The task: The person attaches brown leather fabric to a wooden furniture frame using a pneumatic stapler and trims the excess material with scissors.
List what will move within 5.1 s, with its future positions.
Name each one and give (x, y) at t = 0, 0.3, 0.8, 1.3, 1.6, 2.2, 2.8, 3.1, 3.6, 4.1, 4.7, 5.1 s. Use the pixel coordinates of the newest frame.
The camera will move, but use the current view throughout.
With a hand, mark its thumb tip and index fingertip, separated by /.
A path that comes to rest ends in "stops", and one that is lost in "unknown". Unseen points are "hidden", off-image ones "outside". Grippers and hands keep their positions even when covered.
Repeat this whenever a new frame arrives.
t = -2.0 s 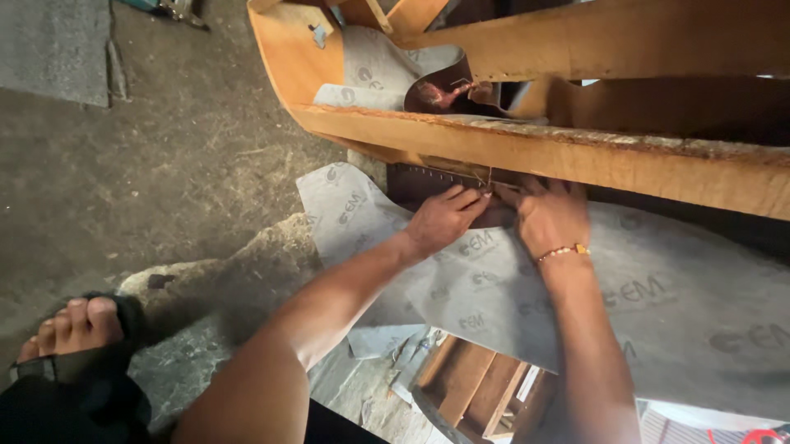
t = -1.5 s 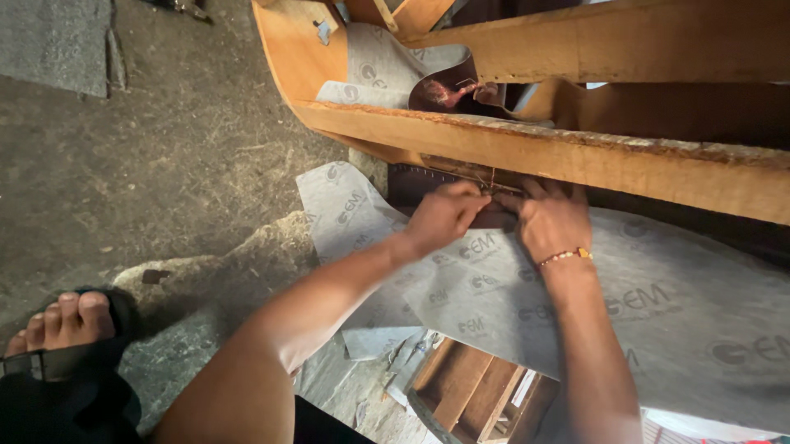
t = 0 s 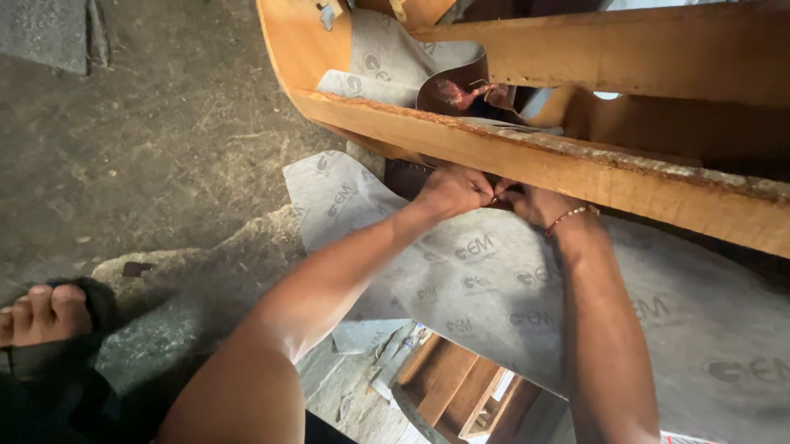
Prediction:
left hand: (490, 199)/(489, 193) (495, 190)/(490, 183) (505, 184)/(502, 168) (488, 208)/(488, 205) (486, 209)/(488, 202) (486, 200)/(488, 196) (483, 210)/(488, 200) (480, 218)/(491, 205) (490, 192)/(487, 189) (493, 197)/(484, 201) (487, 195)/(481, 194) (479, 195)/(478, 194)
right hand: (507, 198)/(503, 188) (511, 194)/(507, 175) (515, 193)/(513, 168) (508, 200)/(499, 190) (511, 205)/(503, 189) (509, 199)/(503, 192) (517, 218)/(498, 196) (517, 223)/(497, 199) (523, 214)/(517, 200) (520, 215)/(499, 200) (513, 209)/(503, 194) (515, 210)/(512, 207)

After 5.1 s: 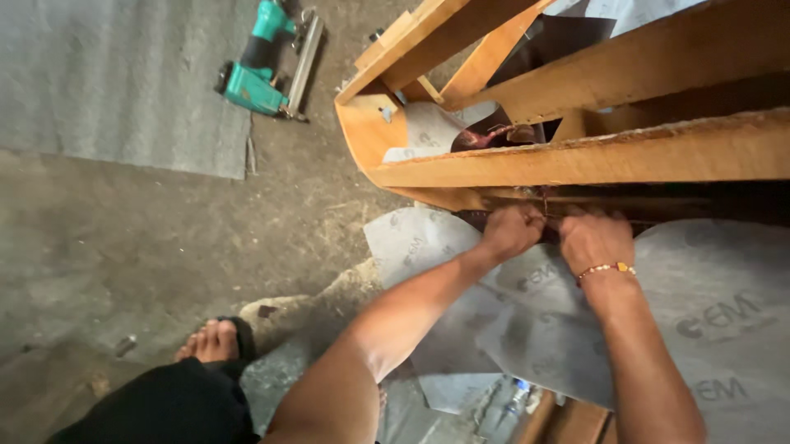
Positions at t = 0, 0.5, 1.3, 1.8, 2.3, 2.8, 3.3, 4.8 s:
left hand: (535, 222)/(535, 221) (520, 209)/(525, 208) (535, 222)/(533, 215) (347, 322)/(302, 341) (688, 290)/(684, 305) outside/(451, 420) unknown
right hand: (568, 226)/(567, 225) (561, 230)/(559, 229) (524, 361)/(520, 347) (445, 379)/(446, 339) (441, 345)/(449, 318) (525, 404)/(529, 392) outside unknown

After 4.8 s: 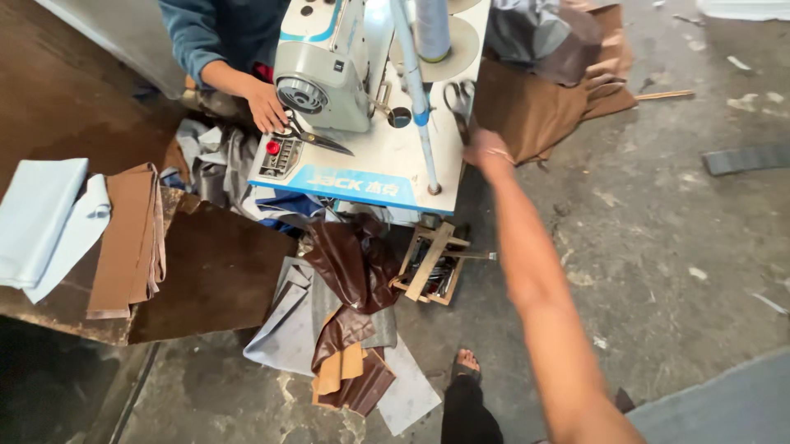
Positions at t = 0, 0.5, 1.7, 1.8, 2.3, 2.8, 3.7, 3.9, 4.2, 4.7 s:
black-handled scissors: (462, 113) outside outside outside outside outside outside outside outside outside
left hand: (377, 414)/(376, 404) outside outside outside outside outside outside outside outside outside
right hand: (470, 148)/(473, 133) outside outside outside outside outside outside outside outside outside

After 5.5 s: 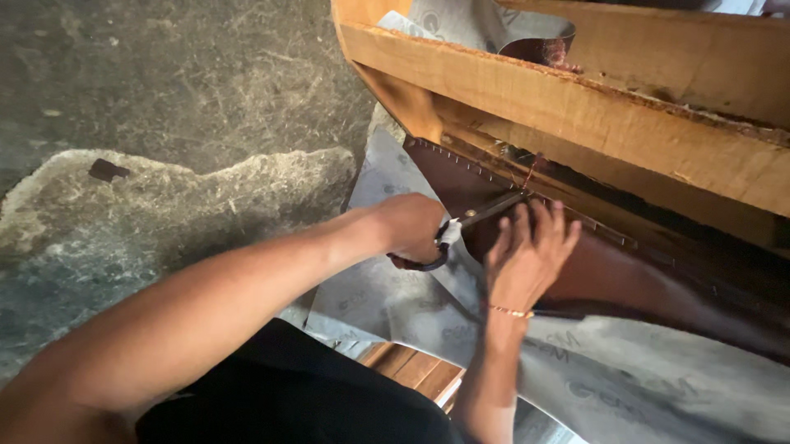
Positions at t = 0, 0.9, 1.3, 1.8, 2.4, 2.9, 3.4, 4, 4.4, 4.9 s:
black-handled scissors: (462, 221) (469, 236) (475, 234) (462, 216) (460, 211) (461, 233) (466, 233) (476, 230) (493, 221) (472, 254)
left hand: (426, 253)/(414, 258) (448, 277)/(445, 266) (450, 285)/(443, 272) (434, 258)/(410, 262) (418, 240)/(397, 240) (431, 270)/(418, 278) (438, 278)/(417, 279) (442, 273)/(441, 271) (443, 282)/(446, 279) (476, 247)/(475, 288)
right hand: (507, 218)/(518, 204) (490, 221)/(471, 215) (493, 223)/(473, 216) (508, 219)/(521, 197) (508, 220)/(514, 207) (496, 212)/(523, 197) (497, 219)/(517, 202) (497, 224)/(516, 203) (511, 207)/(498, 204) (495, 211)/(491, 214)

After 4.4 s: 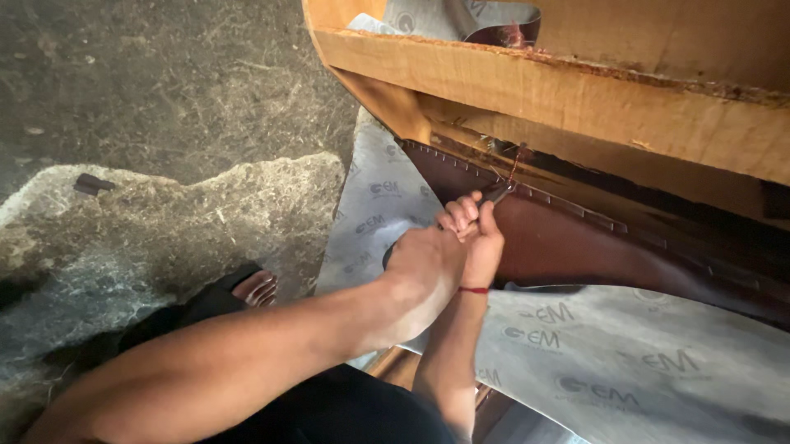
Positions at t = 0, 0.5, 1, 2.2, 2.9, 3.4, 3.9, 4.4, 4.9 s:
black-handled scissors: (476, 212) (456, 247) (465, 254) (470, 236) (478, 241) (479, 241) (465, 243) (458, 248) (460, 246)
left hand: (428, 277)/(432, 274) (453, 238)/(457, 280) (454, 270)/(460, 298) (443, 257)/(460, 272) (455, 257)/(487, 270) (454, 257)/(494, 275) (449, 267)/(453, 280) (447, 276)/(449, 276) (443, 280)/(445, 266)
right hand: (494, 198)/(481, 196) (481, 204)/(476, 207) (494, 208)/(486, 211) (493, 206)/(476, 198) (506, 211)/(484, 199) (506, 215)/(485, 203) (495, 214)/(463, 208) (475, 212)/(458, 220) (471, 217)/(457, 221)

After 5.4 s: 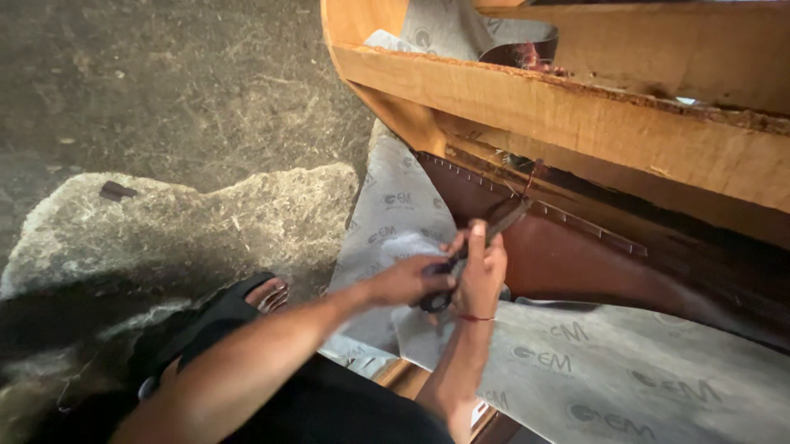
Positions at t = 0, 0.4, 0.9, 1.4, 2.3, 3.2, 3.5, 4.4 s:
black-handled scissors: (465, 253) (474, 253) (366, 170) (295, 175) stops
left hand: (453, 282)/(455, 286) (453, 282)/(464, 289) (331, 223)/(351, 196) (512, 213)/(514, 206) (506, 190)/(508, 192) (506, 190)/(506, 182) (510, 172)/(502, 167) (456, 186)/(458, 183)
right hand: (481, 224)/(470, 225) (487, 227)/(474, 221) (513, 259)/(519, 239) (580, 302)/(582, 299) (575, 284)/(575, 281) stops

